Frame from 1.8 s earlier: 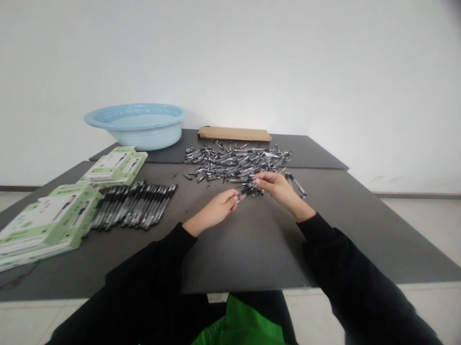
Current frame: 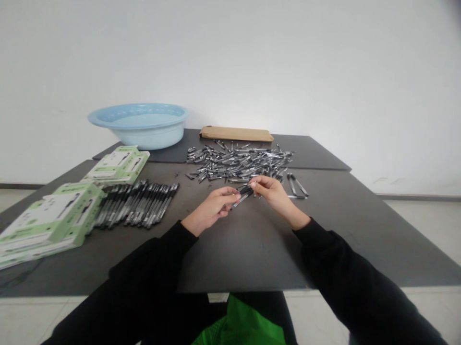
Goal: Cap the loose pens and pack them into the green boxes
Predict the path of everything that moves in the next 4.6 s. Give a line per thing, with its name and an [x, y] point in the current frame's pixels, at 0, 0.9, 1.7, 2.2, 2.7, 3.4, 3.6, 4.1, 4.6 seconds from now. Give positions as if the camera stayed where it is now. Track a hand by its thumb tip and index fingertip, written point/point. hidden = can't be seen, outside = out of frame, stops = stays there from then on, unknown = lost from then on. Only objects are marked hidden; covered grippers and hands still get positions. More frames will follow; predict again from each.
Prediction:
black gel pen: [242, 191] [240, 191] [213, 178] [217, 181] [234, 194] [240, 196] [241, 196] [244, 196] [206, 222]
clear pen cap: hidden hidden hidden [280, 182] [260, 186] [249, 192] [249, 193] hidden hidden
left hand: [241, 195]/[238, 196] [240, 191]/[240, 198] [216, 175]/[217, 185] [220, 178]/[219, 189] [236, 194]/[233, 204] [237, 198]/[239, 206] [236, 198]/[238, 206] [241, 196]/[241, 208] [160, 202]/[168, 196]
right hand: [250, 184]/[249, 185] [258, 179]/[260, 175] [285, 185]/[281, 183] [284, 185]/[281, 187] [262, 189]/[261, 185] [252, 194]/[251, 195] [252, 195]/[251, 196] [239, 193]/[236, 193] [208, 201]/[210, 211]

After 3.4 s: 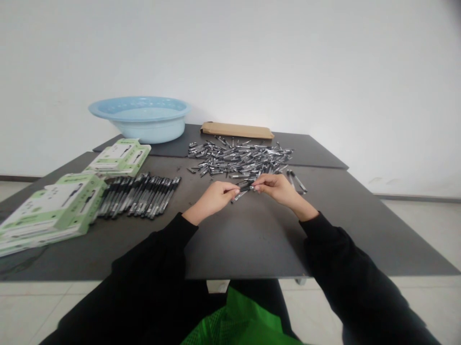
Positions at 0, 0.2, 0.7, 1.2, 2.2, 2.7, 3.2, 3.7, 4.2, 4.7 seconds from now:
black gel pen: [243, 189] [244, 189] [247, 188] [209, 213] [176, 193] [174, 198] stops
green and white pen box: [78, 199] [78, 199] [78, 199] [78, 199] [76, 199] [103, 181] [193, 240] [215, 254] [227, 234] [237, 225]
left hand: [239, 191]/[241, 199] [238, 192]/[240, 199] [243, 189]/[242, 201] [164, 193]/[172, 187] [96, 197]/[61, 203] [88, 188]/[114, 182] [170, 241]/[205, 237] [196, 272]/[223, 256] [213, 237]/[219, 229] [230, 222]/[234, 216]
right hand: [254, 187]/[253, 189] [253, 188]/[253, 189] [241, 186]/[238, 186] [210, 193]/[212, 203] [180, 187]/[184, 179] [183, 184]/[183, 181] [227, 202]/[221, 195] [258, 237]/[242, 227] [251, 236]/[258, 213] [243, 237]/[261, 213]

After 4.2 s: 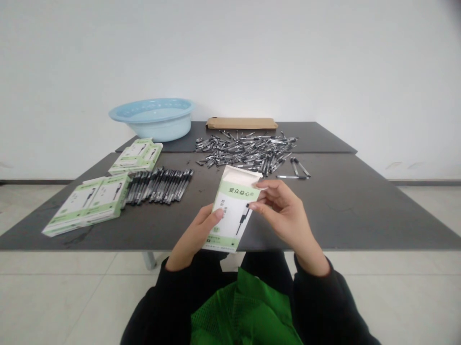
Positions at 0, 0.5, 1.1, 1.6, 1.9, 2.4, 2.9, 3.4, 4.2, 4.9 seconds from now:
green and white pen box: [231, 212] [241, 205] [242, 205] [241, 206] [238, 205] [240, 204] [239, 202] [240, 203] [233, 215] [134, 227]
left hand: [219, 213]/[225, 209] [233, 201]/[237, 198] [234, 206]/[234, 184] [228, 206]/[233, 191] [244, 211]/[222, 181] [235, 213]/[226, 184] [249, 209]/[230, 180] [247, 208]/[232, 179] [246, 212]/[232, 196] [150, 210]/[131, 200]
right hand: [249, 208]/[255, 190] [244, 213]/[259, 191] [246, 222]/[259, 205] [246, 220]/[260, 203] [246, 222]/[257, 205] [245, 223]/[259, 204] [243, 230]/[254, 207] [262, 220]/[250, 203] [254, 209]/[233, 207] [193, 185]/[186, 183]

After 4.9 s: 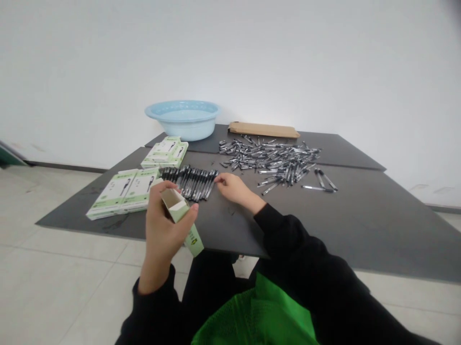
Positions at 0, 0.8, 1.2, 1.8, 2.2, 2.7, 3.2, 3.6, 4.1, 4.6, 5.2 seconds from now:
green and white pen box: [181, 218] [190, 214] [221, 209] [224, 201] [219, 208] [228, 208] [226, 212] [229, 208] stops
black gel pen: [211, 186] [226, 188] [237, 190] [240, 188] [243, 175] [288, 157] [224, 187] hidden hidden hidden hidden
black gel pen: hidden [222, 187] [236, 190] [239, 190] [236, 205] hidden hidden hidden hidden [248, 229] [309, 154]
left hand: [194, 204]/[180, 193] [203, 208]/[190, 191] [228, 209]/[223, 189] [236, 208]/[217, 174] [235, 213]/[214, 183] [239, 218]/[221, 186] [242, 218]/[222, 183] [239, 219]/[223, 186] stops
right hand: [221, 184]/[213, 182] [222, 184]/[228, 180] [234, 193]/[239, 190] [242, 191]/[243, 192] [245, 180]/[244, 181] [291, 155]/[282, 156] [225, 192]/[226, 197] [249, 174]/[242, 167] unknown

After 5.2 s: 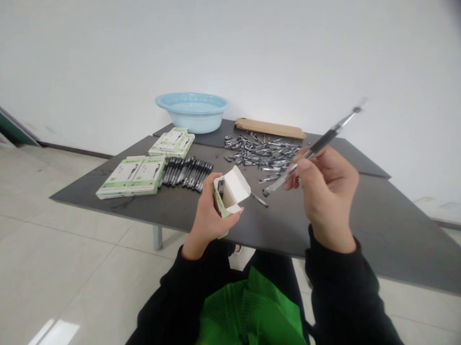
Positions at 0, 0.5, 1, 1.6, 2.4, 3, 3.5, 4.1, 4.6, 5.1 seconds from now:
green and white pen box: [228, 197] [228, 198] [229, 198] [227, 197] [227, 198] [211, 195] [161, 201] [174, 193] [193, 178] [212, 179]
black gel pen: [313, 150] [235, 176] hidden hidden hidden hidden hidden hidden hidden hidden
black gel pen: [257, 198] [257, 198] [257, 198] [253, 196] [240, 174] hidden hidden hidden hidden hidden
row of black gel pens: [192, 173] [192, 173] [192, 173] [192, 173] [192, 173] [192, 173] [191, 175] [213, 181] [236, 195] [236, 195]
left hand: [239, 208]/[223, 177] [239, 208]/[223, 177] [239, 207]/[223, 176] [238, 207]/[223, 176] [239, 209]/[223, 177] [224, 204]/[205, 177] [180, 204]/[155, 179] [190, 196]/[170, 172] [208, 183]/[189, 158] [223, 183]/[208, 160]
right hand: [298, 161]/[293, 169] [232, 186]/[231, 188] [250, 177]/[245, 169] [250, 197]/[253, 200] [235, 183]/[230, 183] [240, 170]/[234, 170] [175, 170]/[177, 155] [197, 178]/[196, 168] [222, 192]/[216, 182] [249, 175]/[244, 173]

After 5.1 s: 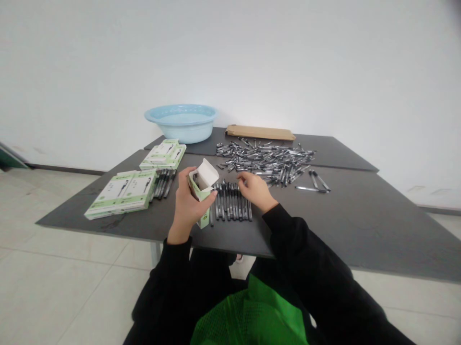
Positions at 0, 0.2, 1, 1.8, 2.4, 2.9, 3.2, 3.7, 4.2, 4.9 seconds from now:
green and white pen box: [202, 189] [204, 188] [201, 190] [202, 189] [202, 188] [195, 189] [192, 191] [187, 193] [193, 194] [193, 192]
black gel pen: [249, 205] [249, 203] [256, 205] [210, 155] hidden hidden hidden hidden hidden hidden
black gel pen: hidden hidden hidden [236, 205] [236, 205] [244, 202] [246, 201] [252, 177] [192, 159] hidden
left hand: [214, 192]/[197, 170] [214, 191]/[198, 170] [212, 193]/[194, 172] [214, 193]/[195, 171] [215, 193]/[195, 171] [211, 194]/[184, 169] unknown
right hand: [241, 181]/[237, 179] [250, 186]/[251, 192] [249, 194]/[254, 196] [209, 143]/[215, 153] [206, 162]/[205, 159] [243, 193]/[248, 198] [243, 196]/[249, 202] [247, 172]/[250, 178] [186, 169]/[189, 171] [227, 172]/[224, 172]

